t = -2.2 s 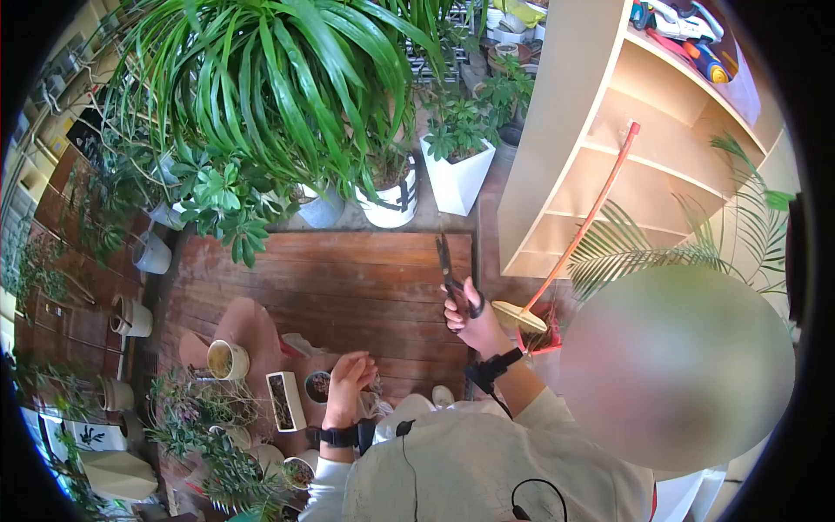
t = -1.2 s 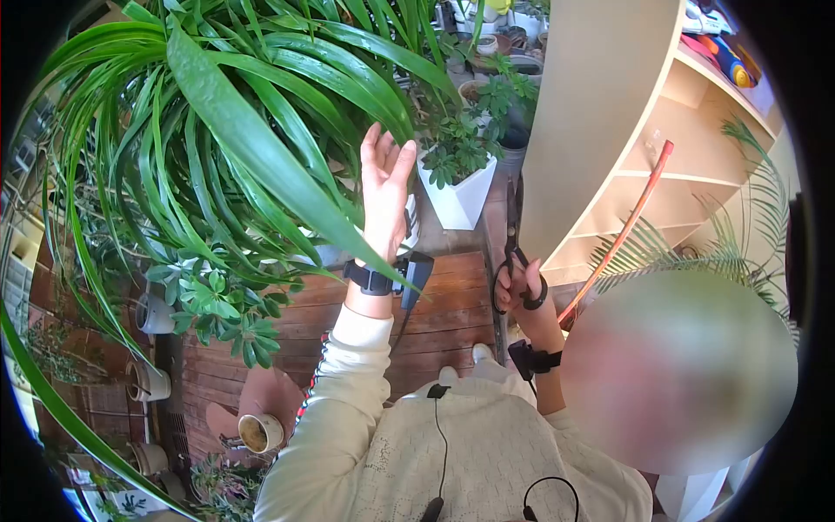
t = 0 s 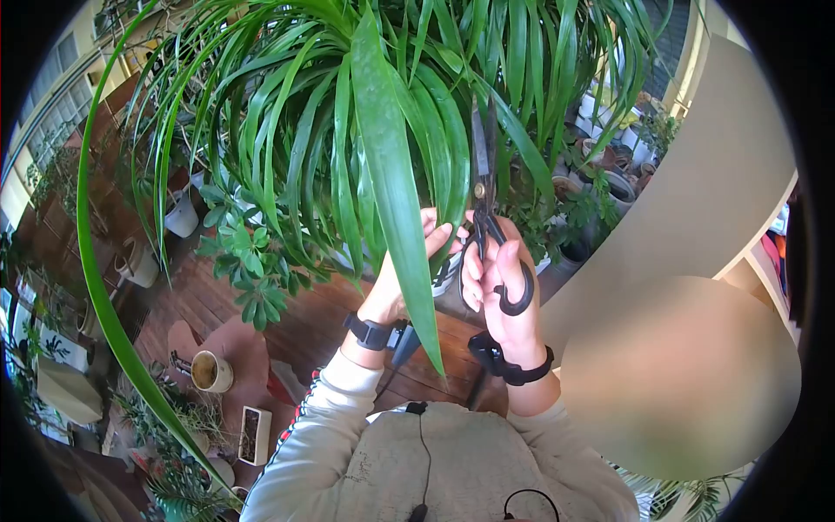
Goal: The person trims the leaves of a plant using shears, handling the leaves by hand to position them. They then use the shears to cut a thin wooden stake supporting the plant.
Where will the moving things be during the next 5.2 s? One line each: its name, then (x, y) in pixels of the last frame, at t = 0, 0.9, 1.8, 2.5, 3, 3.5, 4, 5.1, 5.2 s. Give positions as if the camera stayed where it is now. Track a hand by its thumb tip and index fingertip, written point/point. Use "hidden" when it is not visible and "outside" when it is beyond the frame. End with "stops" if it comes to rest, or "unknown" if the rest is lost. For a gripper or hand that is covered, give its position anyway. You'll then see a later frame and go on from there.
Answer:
black-handled shears: (481, 200) (502, 207) (540, 167) (534, 164) (528, 198) (493, 180) (493, 174) (484, 157) (482, 159)
bunch of long green leaves: (441, 144) (442, 145) (432, 147) (429, 148) (418, 149) (419, 150) (426, 151) (437, 141) (439, 142)
left hand: (449, 227)/(456, 218) (439, 226)/(446, 222) (431, 231)/(436, 225) (429, 234)/(435, 224) (420, 232)/(424, 226) (413, 233)/(418, 226) (406, 233)/(410, 224) stops
right hand: (514, 238)/(474, 218) (521, 247)/(500, 217) (548, 200)/(543, 168) (540, 199)/(533, 167) (538, 238)/(530, 207) (488, 207)/(486, 185) (487, 196)/(487, 183) (471, 174)/(479, 162) (471, 175)/(478, 164)

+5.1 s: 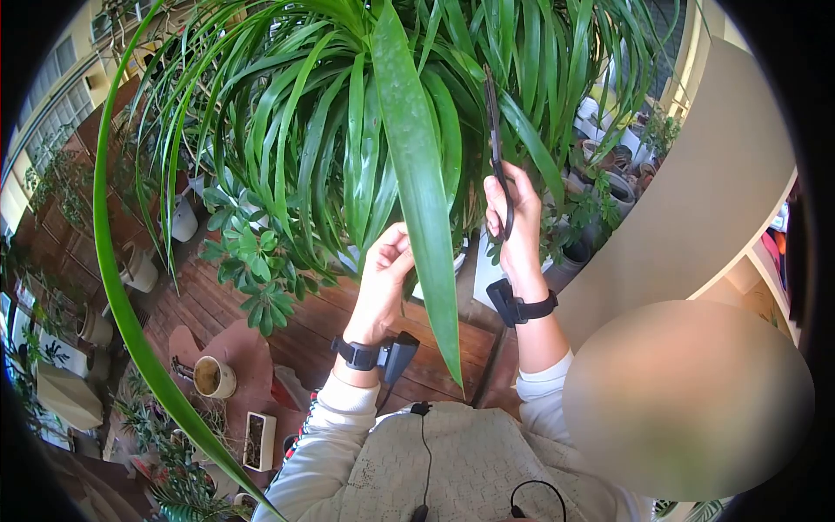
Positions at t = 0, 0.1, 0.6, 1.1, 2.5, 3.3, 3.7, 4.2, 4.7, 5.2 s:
black-handled shears: (497, 159) (496, 161) (493, 159) (490, 236) (577, 160) (578, 161) (576, 159) (546, 228) (557, 237) (552, 227)
right hand: (486, 177)/(492, 164) (486, 177)/(491, 166) (482, 176)/(488, 165) (480, 275)/(497, 242) (566, 195)/(590, 165) (568, 193)/(588, 163) (568, 195)/(587, 163) (546, 275)/(552, 236) (592, 265)/(542, 249) (587, 250)/(533, 237)

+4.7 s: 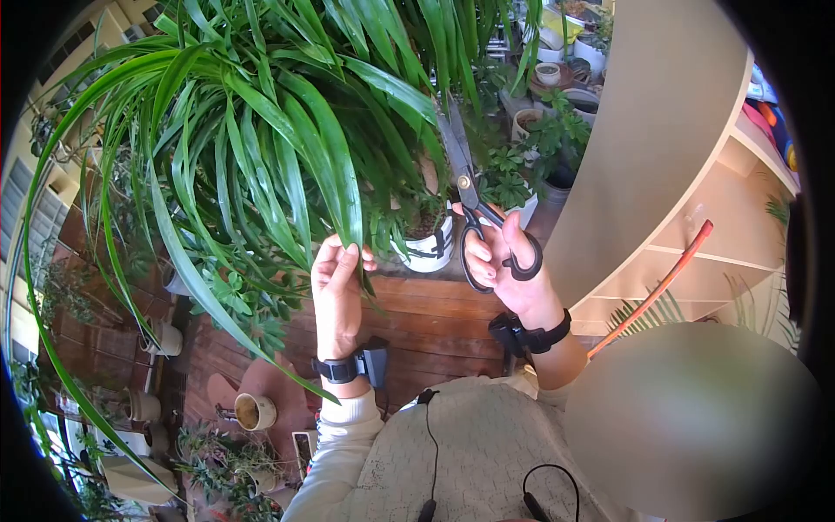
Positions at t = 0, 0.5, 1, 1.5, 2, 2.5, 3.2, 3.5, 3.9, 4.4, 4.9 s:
black-handled shears: (467, 191) (461, 180) (459, 173) (461, 171) (497, 173) (487, 169) (521, 109) (510, 104) (504, 109) (492, 239) (500, 264)
bunch of long green leaves: (327, 157) (324, 159) (325, 158) (328, 156) (327, 149) (328, 152) (327, 152) (326, 153) (325, 152) (330, 162) (360, 155)
right hand: (518, 208)/(458, 208) (511, 191)/(448, 197) (504, 183)/(446, 190) (492, 190)/(451, 188) (521, 201)/(491, 190) (514, 225)/(486, 177) (514, 163)/(538, 102) (507, 157)/(527, 99) (505, 159)/(522, 106) (487, 277)/(499, 237) (501, 300)/(510, 273)

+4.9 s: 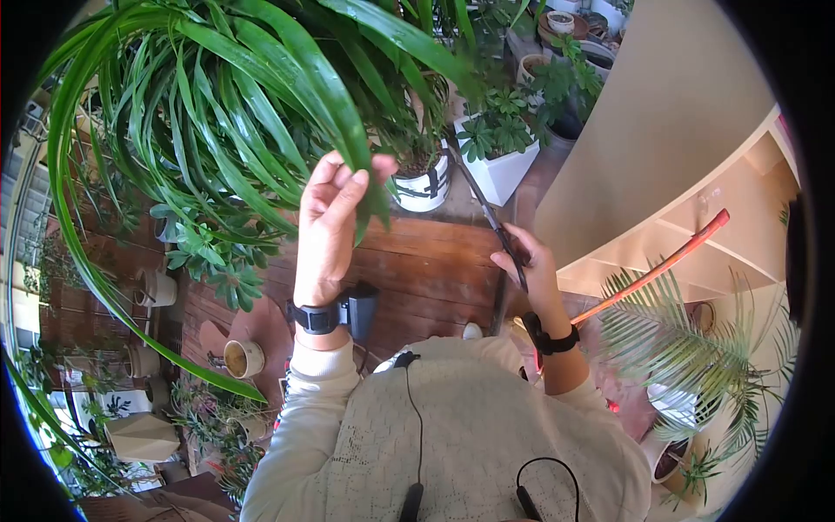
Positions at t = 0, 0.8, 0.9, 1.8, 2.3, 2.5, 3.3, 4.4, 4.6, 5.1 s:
black-handled shears: (491, 217) (540, 197) (535, 194) (463, 121) (465, 137) (479, 149) (482, 116) (487, 120) (482, 113) (481, 122)
bunch of long green leaves: (317, 89) (373, 58) (375, 67) (340, 90) (335, 91) (330, 96) (321, 99) (325, 95) (323, 96) (318, 93)
left hand: (359, 171)/(366, 144) (408, 115)/(401, 95) (401, 131)/(395, 108) (372, 161)/(366, 138) (366, 162)/(364, 139) (361, 167)/(357, 145) (352, 170)/(351, 147) stops
right hand: (488, 258)/(502, 227) (552, 231)/(538, 207) (560, 222)/(529, 206) (486, 127)/(455, 136) (470, 160)/(462, 154) (467, 184)/(490, 154) (468, 152)/(494, 121) (478, 154)/(501, 123) (473, 147)/(498, 116) (474, 152)/(494, 127)

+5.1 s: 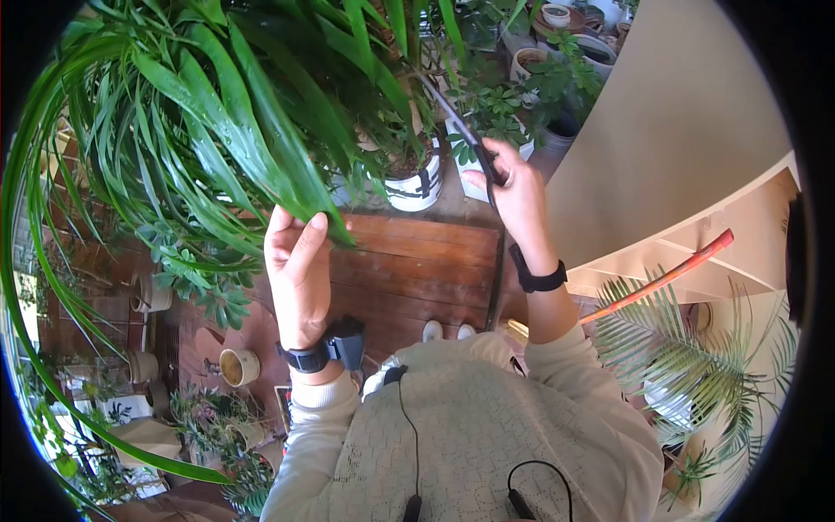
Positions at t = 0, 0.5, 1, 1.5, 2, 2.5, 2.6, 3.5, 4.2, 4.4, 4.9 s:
black-handled shears: (470, 140) (525, 158) (543, 118) (536, 134) (513, 194) (520, 209) (521, 210) (533, 219) (443, 166) (425, 151) (422, 137)
bunch of long green leaves: (264, 144) (272, 130) (272, 127) (275, 124) (293, 129) (298, 101) (298, 101) (298, 101) (245, 114) (232, 118) (232, 122)
left hand: (316, 218)/(315, 192) (326, 214)/(322, 193) (327, 210)/(326, 192) (330, 213)/(328, 194) (355, 214)/(344, 182) (388, 218)/(356, 174) (392, 211)/(354, 169) (465, 156)/(452, 117) (383, 178)/(399, 152) (356, 184)/(376, 159) (358, 188)/(373, 172)
right hand: (461, 175)/(485, 145) (513, 191)/(528, 166) (523, 156)/(560, 125) (522, 165)/(545, 139) (504, 227)/(519, 206) (511, 243)/(526, 224) (512, 243)/(526, 224) (524, 258)/(537, 230) (462, 207)/(444, 177) (444, 185)/(426, 166) (439, 161)/(423, 153)

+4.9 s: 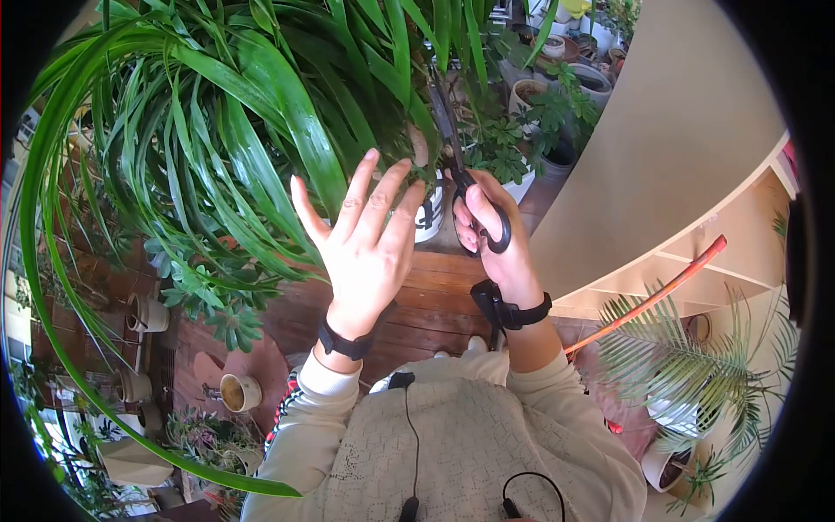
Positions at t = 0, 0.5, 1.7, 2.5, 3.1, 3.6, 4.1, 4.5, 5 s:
black-handled shears: (455, 162) (460, 154) (445, 127) (446, 126) (452, 205) (452, 209) (470, 169) (446, 147) (436, 148)
bunch of long green leaves: (298, 130) (309, 116) (309, 113) (304, 115) (334, 105) (329, 121) (318, 131) (310, 129) (307, 131)
left hand: (400, 205)/(416, 190) (406, 196)/(420, 180) (394, 189)/(404, 175) (391, 188)/(400, 174) (424, 172)/(430, 150) (420, 169)/(408, 139) (406, 177)/(392, 156) (400, 185)/(386, 159) (400, 186)/(387, 159)
right hand: (472, 183)/(453, 177) (472, 189)/(462, 177) (457, 155)/(446, 143) (453, 156)/(445, 142) (459, 230)/(452, 210) (461, 236)/(453, 218) (479, 187)/(469, 177) (459, 161)/(445, 157) (449, 153)/(434, 164)

